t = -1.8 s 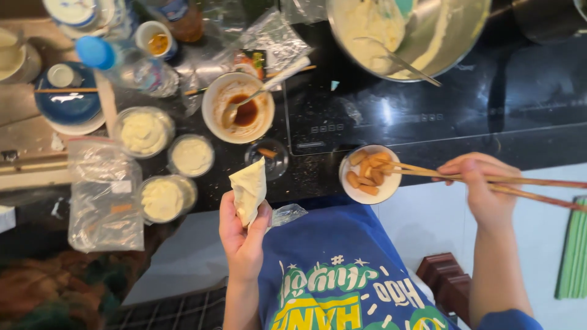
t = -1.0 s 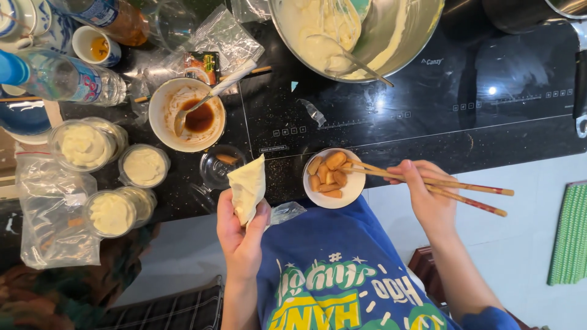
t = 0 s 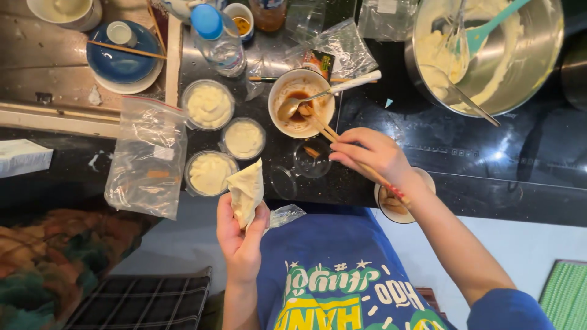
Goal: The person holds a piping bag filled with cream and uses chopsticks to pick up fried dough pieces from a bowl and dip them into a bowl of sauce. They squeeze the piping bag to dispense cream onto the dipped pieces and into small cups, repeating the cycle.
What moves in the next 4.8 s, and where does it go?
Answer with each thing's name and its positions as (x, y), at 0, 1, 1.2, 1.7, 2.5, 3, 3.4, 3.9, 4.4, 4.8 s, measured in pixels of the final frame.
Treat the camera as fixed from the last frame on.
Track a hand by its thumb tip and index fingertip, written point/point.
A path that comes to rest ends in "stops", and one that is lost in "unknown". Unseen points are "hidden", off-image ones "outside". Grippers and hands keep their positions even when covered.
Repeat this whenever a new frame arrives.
pair of wooden chopsticks with red ends: (358, 160) (364, 140) (363, 141) (377, 128) (353, 151) (377, 124) (382, 118) (345, 158) (351, 155) (372, 138)
right hand: (335, 158)/(338, 146) (338, 142)/(337, 133) (334, 148)/(333, 134) (352, 121)/(350, 115) (329, 144)/(326, 133) (358, 113)/(355, 103) (368, 104)/(364, 94) (324, 151)/(323, 142) (327, 151)/(325, 140) (353, 125)/(351, 120)

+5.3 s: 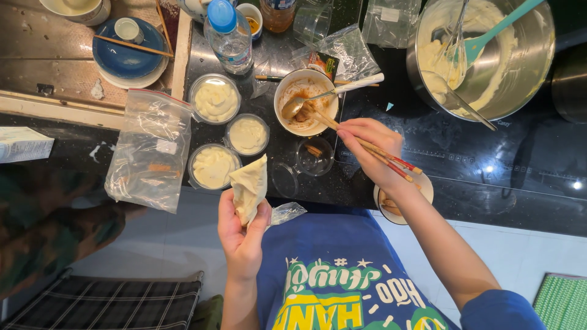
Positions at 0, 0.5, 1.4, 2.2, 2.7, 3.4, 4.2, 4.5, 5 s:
cream-filled piping bag: (249, 187) (251, 189) (249, 189) (256, 174) (259, 149) (253, 146) (246, 174) (247, 185) (251, 193)
pair of wooden chopsticks with red ends: (365, 145) (356, 144) (362, 147) (358, 145) (361, 147) (348, 158) (389, 136) (417, 146) (365, 200)
chunky fried dough piece: (307, 109) (305, 113) (311, 110) (311, 110) (309, 106) (306, 100) (307, 111) (321, 134) (304, 165)
left hand: (265, 208)/(254, 195) (266, 209)/(254, 194) (265, 210)/(254, 195) (272, 196)/(259, 178) (273, 170)/(261, 152) (268, 169)/(256, 150) (263, 196)/(249, 177) (263, 206)/(250, 190) (267, 214)/(255, 202)
right hand: (342, 133)/(341, 128) (332, 134)/(331, 126) (338, 137)/(338, 130) (335, 135)/(334, 126) (339, 141)/(338, 134) (324, 152)/(322, 138) (371, 126)/(367, 111) (404, 134)/(397, 120) (343, 199)/(337, 187)

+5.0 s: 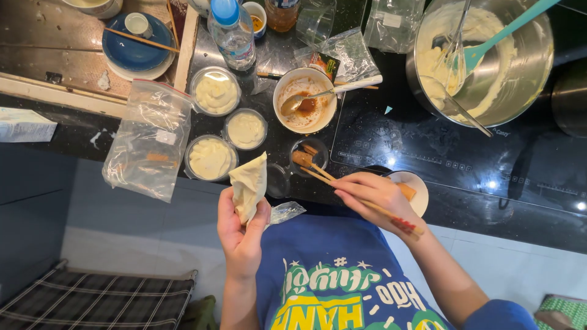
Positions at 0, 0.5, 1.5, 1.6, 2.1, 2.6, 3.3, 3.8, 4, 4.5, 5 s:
cream-filled piping bag: (249, 185) (250, 187) (248, 185) (249, 184) (277, 165) (278, 163) (262, 171) (270, 180) (303, 181) (340, 202) (327, 208)
pair of wooden chopsticks with red ends: (361, 198) (370, 191) (366, 184) (366, 185) (366, 187) (352, 205) (340, 114) (314, 114) stops
small fried dough piece: (310, 149) (310, 149) (300, 160) (301, 158) (302, 157) (303, 156) stops
small clear plastic cup: (309, 157) (309, 157) (298, 166) (300, 165) (303, 165) (305, 160) stops
left hand: (264, 206)/(253, 194) (265, 207)/(254, 195) (263, 206)/(252, 193) (264, 204)/(253, 190) (291, 181)/(276, 174) (288, 178)/(276, 171) (273, 185)/(266, 179) (283, 191)/(288, 186) (313, 192)/(321, 188) (357, 245)/(364, 218) (349, 237)/(368, 236)
right hand: (339, 196)/(334, 184) (348, 188)/(346, 181) (349, 179)/(344, 176) (349, 179)/(344, 176) (350, 182)/(345, 177) (332, 205)/(336, 195) (319, 111)/(309, 91) (321, 171)/(315, 168) (324, 231)/(318, 233) (349, 250)/(339, 244) (352, 251)/(345, 250)

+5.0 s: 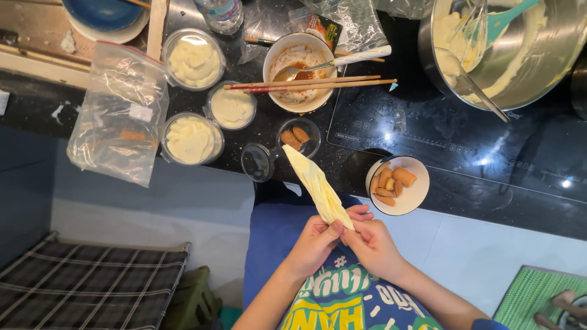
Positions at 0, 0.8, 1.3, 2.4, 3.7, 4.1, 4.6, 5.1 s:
left hand: (342, 222)/(361, 220) (332, 207)/(339, 226) (331, 199)/(332, 216) (325, 171)/(330, 189) (323, 163)/(325, 179) (328, 167)/(326, 178) stops
right hand: (344, 234)/(336, 232) (340, 240)/(344, 249) (338, 239)/(347, 253) (340, 231)/(341, 238) (343, 233)/(346, 245) (346, 237)/(349, 250) (348, 241)/(351, 255) (348, 243)/(353, 258)

